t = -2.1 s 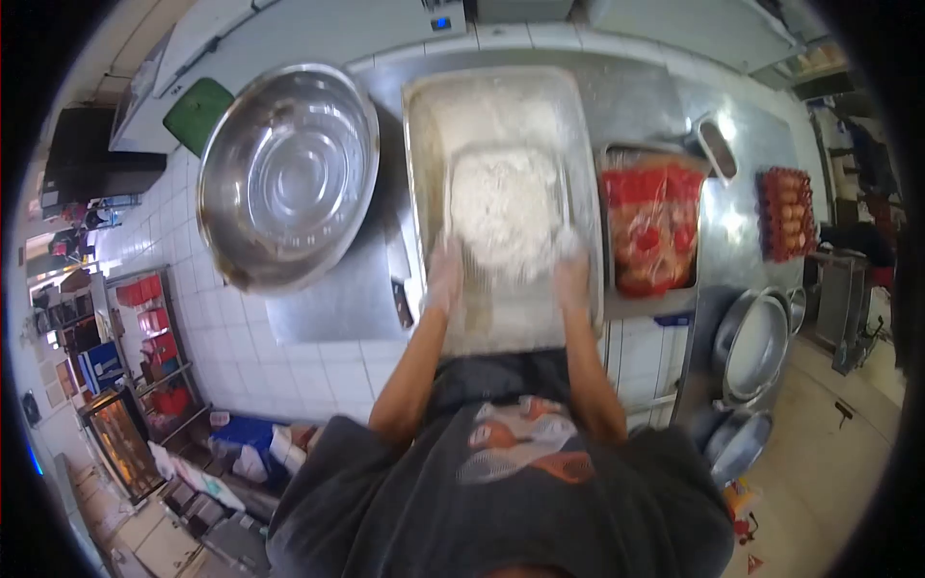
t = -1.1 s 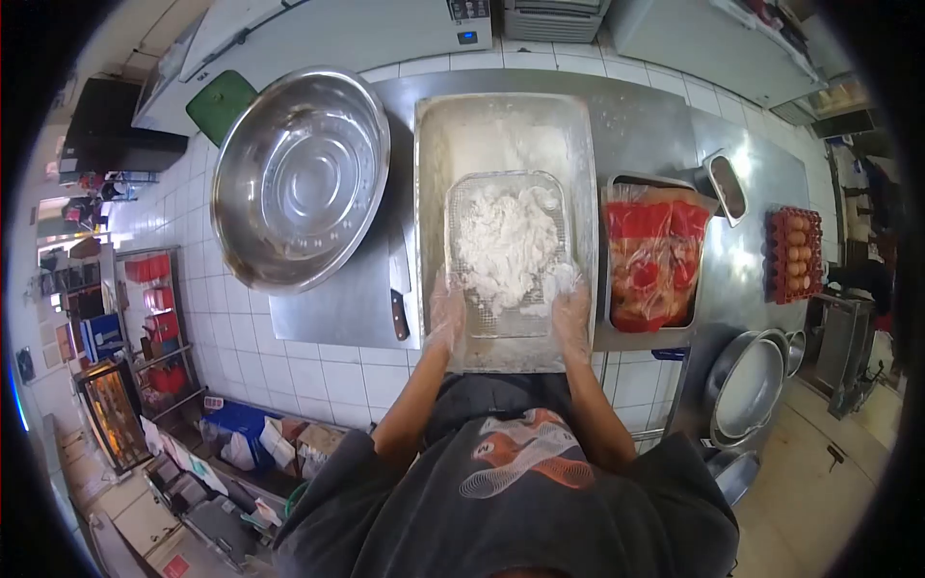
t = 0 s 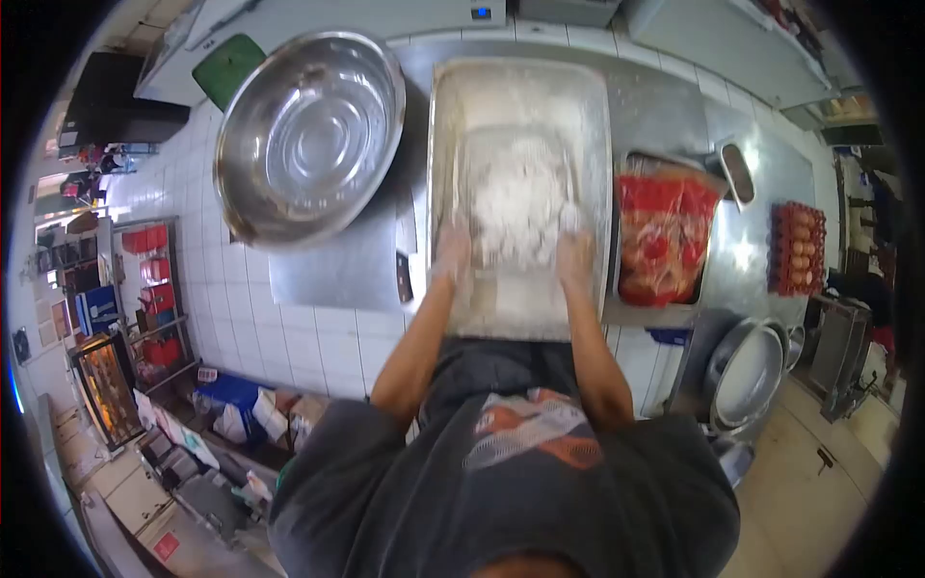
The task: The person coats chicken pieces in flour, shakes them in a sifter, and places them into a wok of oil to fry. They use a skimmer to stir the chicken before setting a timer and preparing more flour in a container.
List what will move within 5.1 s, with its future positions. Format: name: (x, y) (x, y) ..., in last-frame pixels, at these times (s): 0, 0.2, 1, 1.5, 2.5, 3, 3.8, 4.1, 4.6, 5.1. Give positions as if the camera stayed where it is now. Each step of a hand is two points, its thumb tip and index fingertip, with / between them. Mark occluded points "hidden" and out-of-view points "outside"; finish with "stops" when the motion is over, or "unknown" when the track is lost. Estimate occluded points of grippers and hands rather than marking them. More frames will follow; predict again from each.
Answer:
left hand: (461, 234)/(461, 229) (463, 214)/(462, 208) (470, 261)/(458, 252) (472, 228)/(463, 217) (473, 220)/(469, 211) (467, 220)/(464, 213) (467, 226)/(472, 218) (469, 225)/(459, 218) (464, 239)/(465, 246) (465, 231)/(467, 235)
right hand: (564, 253)/(568, 248) (567, 232)/(573, 222) (573, 276)/(581, 266) (577, 233)/(580, 219) (526, 226)/(531, 198) (500, 254)/(503, 214) (564, 209)/(575, 182) (568, 232)/(583, 221) (567, 253)/(569, 250) (573, 246)/(579, 229)

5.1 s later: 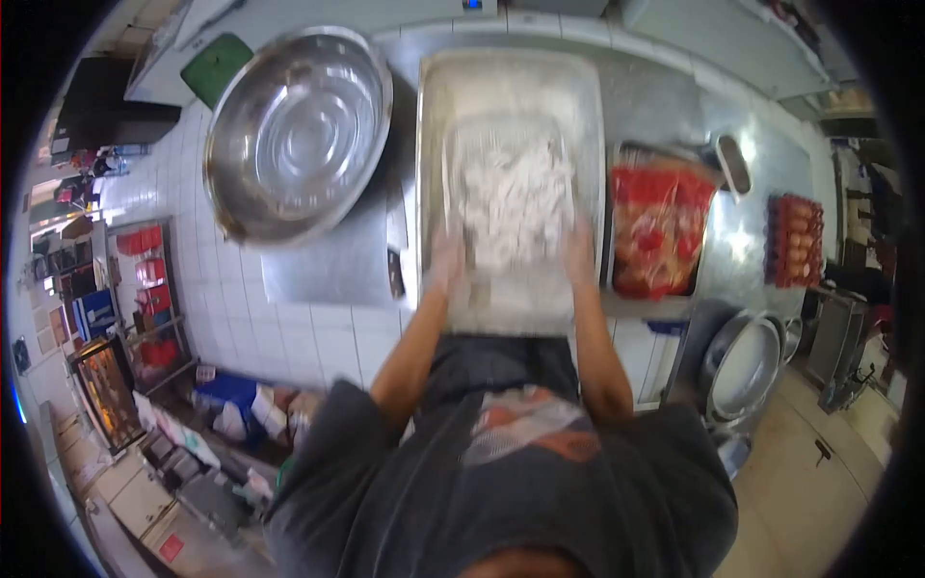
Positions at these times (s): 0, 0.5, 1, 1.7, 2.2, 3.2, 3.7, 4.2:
pile of flour-coated chicken pieces: (516, 201) (511, 211) (504, 198) (502, 200) (508, 196) (498, 191) (502, 190) (502, 198)
left hand: (454, 222)/(456, 226) (455, 221)/(463, 226) (455, 225)/(457, 220) (446, 214)/(448, 200) (464, 207)/(462, 203) (461, 210)/(456, 191) (464, 213)/(462, 194) (469, 215)/(469, 196)
right hand: (565, 236)/(570, 218) (563, 210)/(566, 202) (565, 210)/(565, 204) (503, 272)/(512, 236) (521, 252)/(521, 216) (505, 239)/(498, 201) (505, 241)/(504, 206) (519, 216)/(522, 181)

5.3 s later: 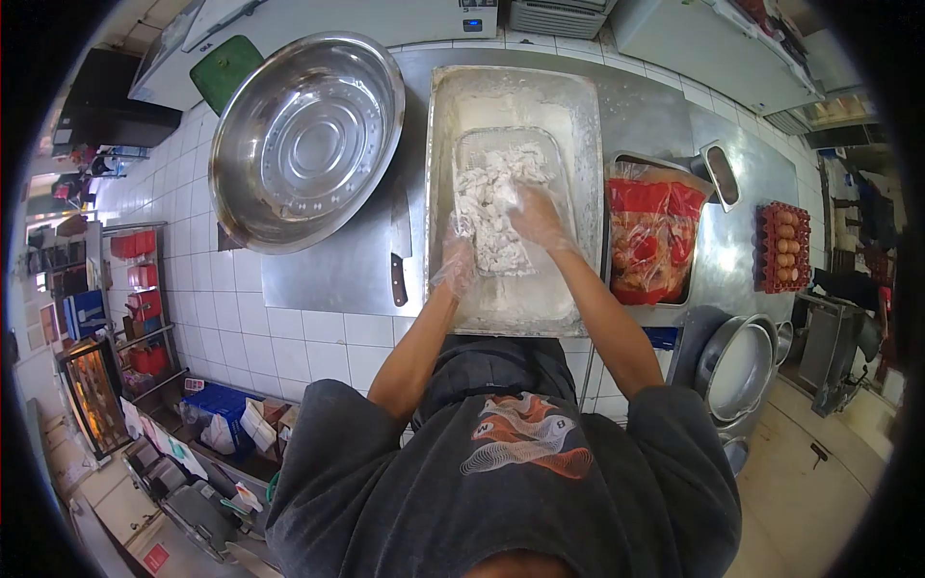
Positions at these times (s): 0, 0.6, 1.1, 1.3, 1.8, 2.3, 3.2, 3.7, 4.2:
rectangular wire mesh sifter basket: (512, 201) (522, 201) (509, 187) (507, 180) (504, 189) (516, 205) (523, 203) (521, 198) (517, 194)
pile of flour-coated chicken pieces: (502, 205) (514, 194) (508, 191) (504, 186) (500, 193) (508, 210) (516, 206) (516, 195) (512, 190)
left hand: (472, 223)/(472, 209) (478, 225)/(474, 204) (468, 210)/(463, 194) (469, 203)/(468, 190) (462, 214)/(463, 201) (475, 224)/(472, 206) (480, 227)/(478, 207) (481, 222)/(475, 204) (474, 215)/(478, 203)
right hand: (511, 208)/(512, 182) (503, 191)/(519, 157) (517, 269)/(522, 246) (520, 292)/(530, 276) (522, 292)/(525, 278) (508, 159)/(530, 137) (506, 179)/(514, 142) (503, 226)/(505, 194) (523, 230)/(526, 207)

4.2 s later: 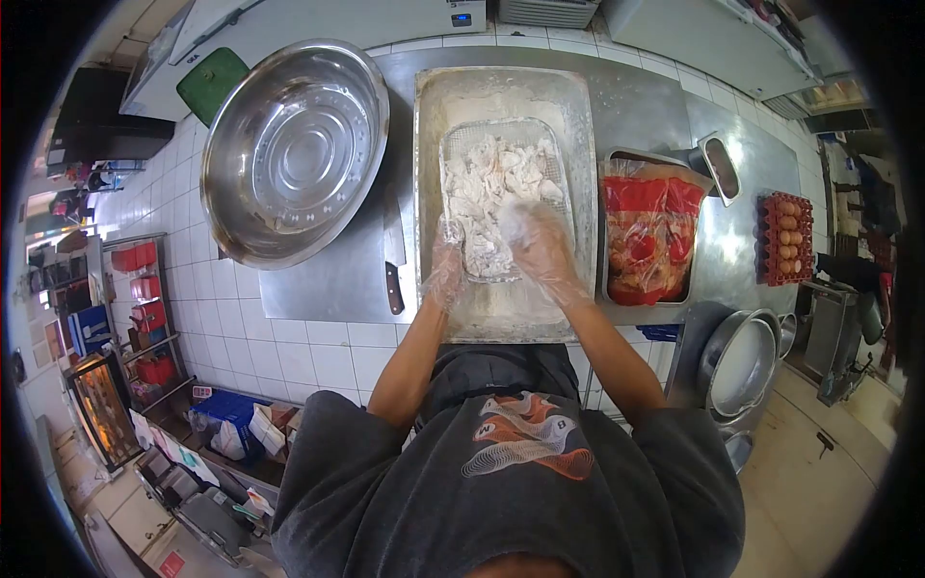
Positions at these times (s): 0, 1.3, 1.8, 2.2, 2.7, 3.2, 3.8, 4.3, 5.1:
rectangular wire mesh sifter basket: (506, 199) (513, 215) (516, 217) (518, 219) (520, 211) (521, 215) (491, 208) (501, 201) (505, 212)
pile of flour-coated chicken pieces: (500, 197) (492, 232) (500, 237) (505, 242) (503, 228) (504, 237) (485, 228) (502, 222) (509, 209)
left hand: (462, 224)/(466, 211) (470, 244)/(463, 223) (473, 237)/(476, 222) (471, 253)/(470, 233) (471, 244)/(468, 221) (475, 241)/(474, 225) (449, 243)/(457, 223) (454, 242)/(456, 243) (460, 245)/(452, 225)
right hand: (511, 239)/(514, 214) (500, 191)/(506, 159) (512, 193)/(516, 163) (519, 180)/(525, 157) (507, 202)/(515, 160) (522, 184)/(528, 156) (546, 217)/(561, 189) (555, 256)/(562, 232) (560, 219)/(566, 202)

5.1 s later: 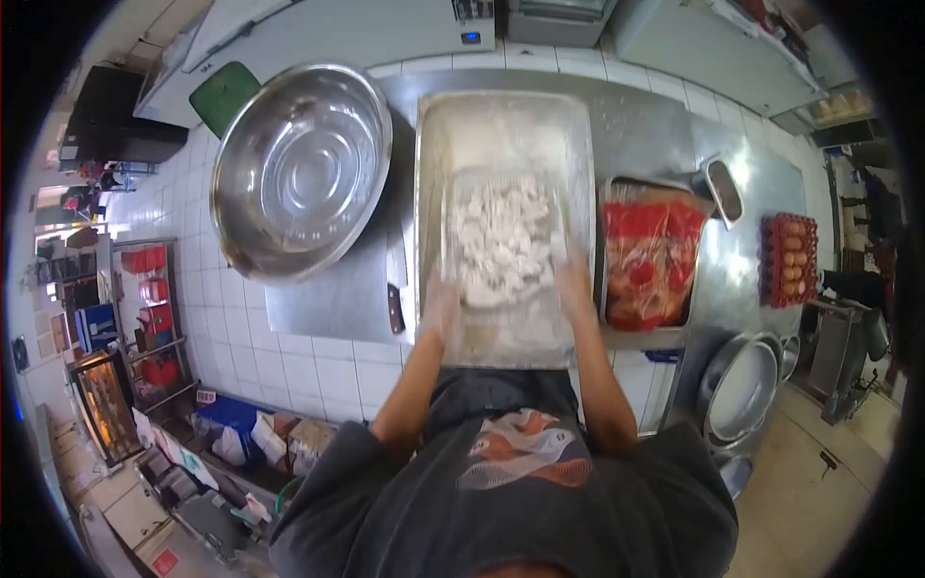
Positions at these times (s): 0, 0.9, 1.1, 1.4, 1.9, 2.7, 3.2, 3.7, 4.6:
rectangular wire mesh sifter basket: (503, 238) (507, 264) (511, 252) stops
pile of flour-coated chicken pieces: (500, 241) (505, 270) (510, 267) stops
left hand: (459, 270)/(451, 250) (455, 262)/(465, 257) (465, 269)/(472, 264) (469, 272)/(463, 262) (503, 282)/(496, 256) (504, 277)/(529, 272) (503, 255)/(527, 256) (512, 278)/(503, 261) (485, 392)/(481, 395)
right hand: (557, 246)/(565, 228) (576, 278)/(583, 261) (565, 277)/(576, 259) (560, 276)/(572, 260) (531, 309)/(551, 279) (523, 282)/(504, 260) (512, 270)/(504, 258) (541, 275)/(543, 269) (599, 376)/(604, 327)

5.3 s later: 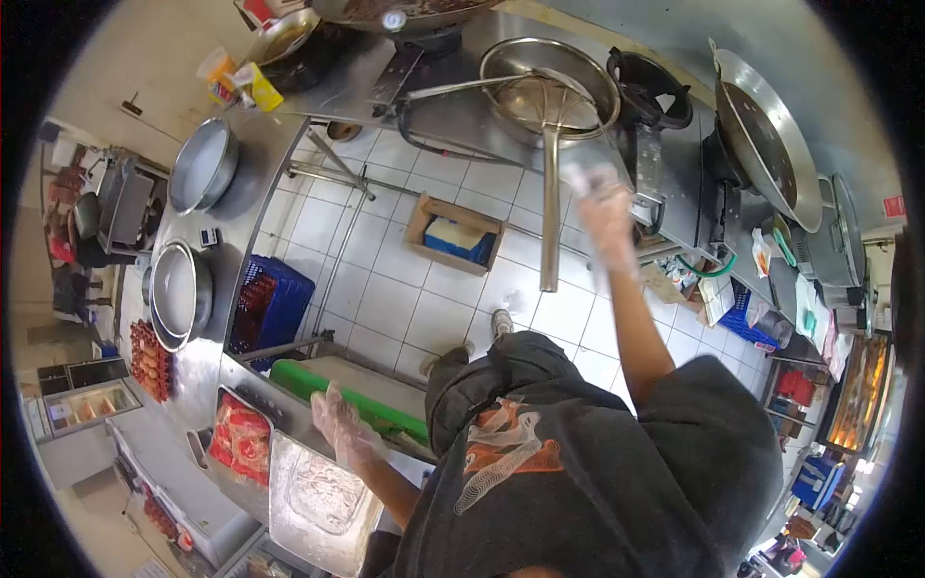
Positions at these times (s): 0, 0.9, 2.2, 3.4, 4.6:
round fine-mesh skimmer: (546, 101) (596, 8) outside outside (582, 15)
left hand: (330, 389)/(332, 383) (292, 263)/(295, 269) (241, 171)/(235, 181) (232, 173)/(229, 182) (283, 164)/(280, 171)
right hand: (566, 173)/(575, 180) (642, 115)/(647, 97) outside outside (623, 130)/(636, 127)

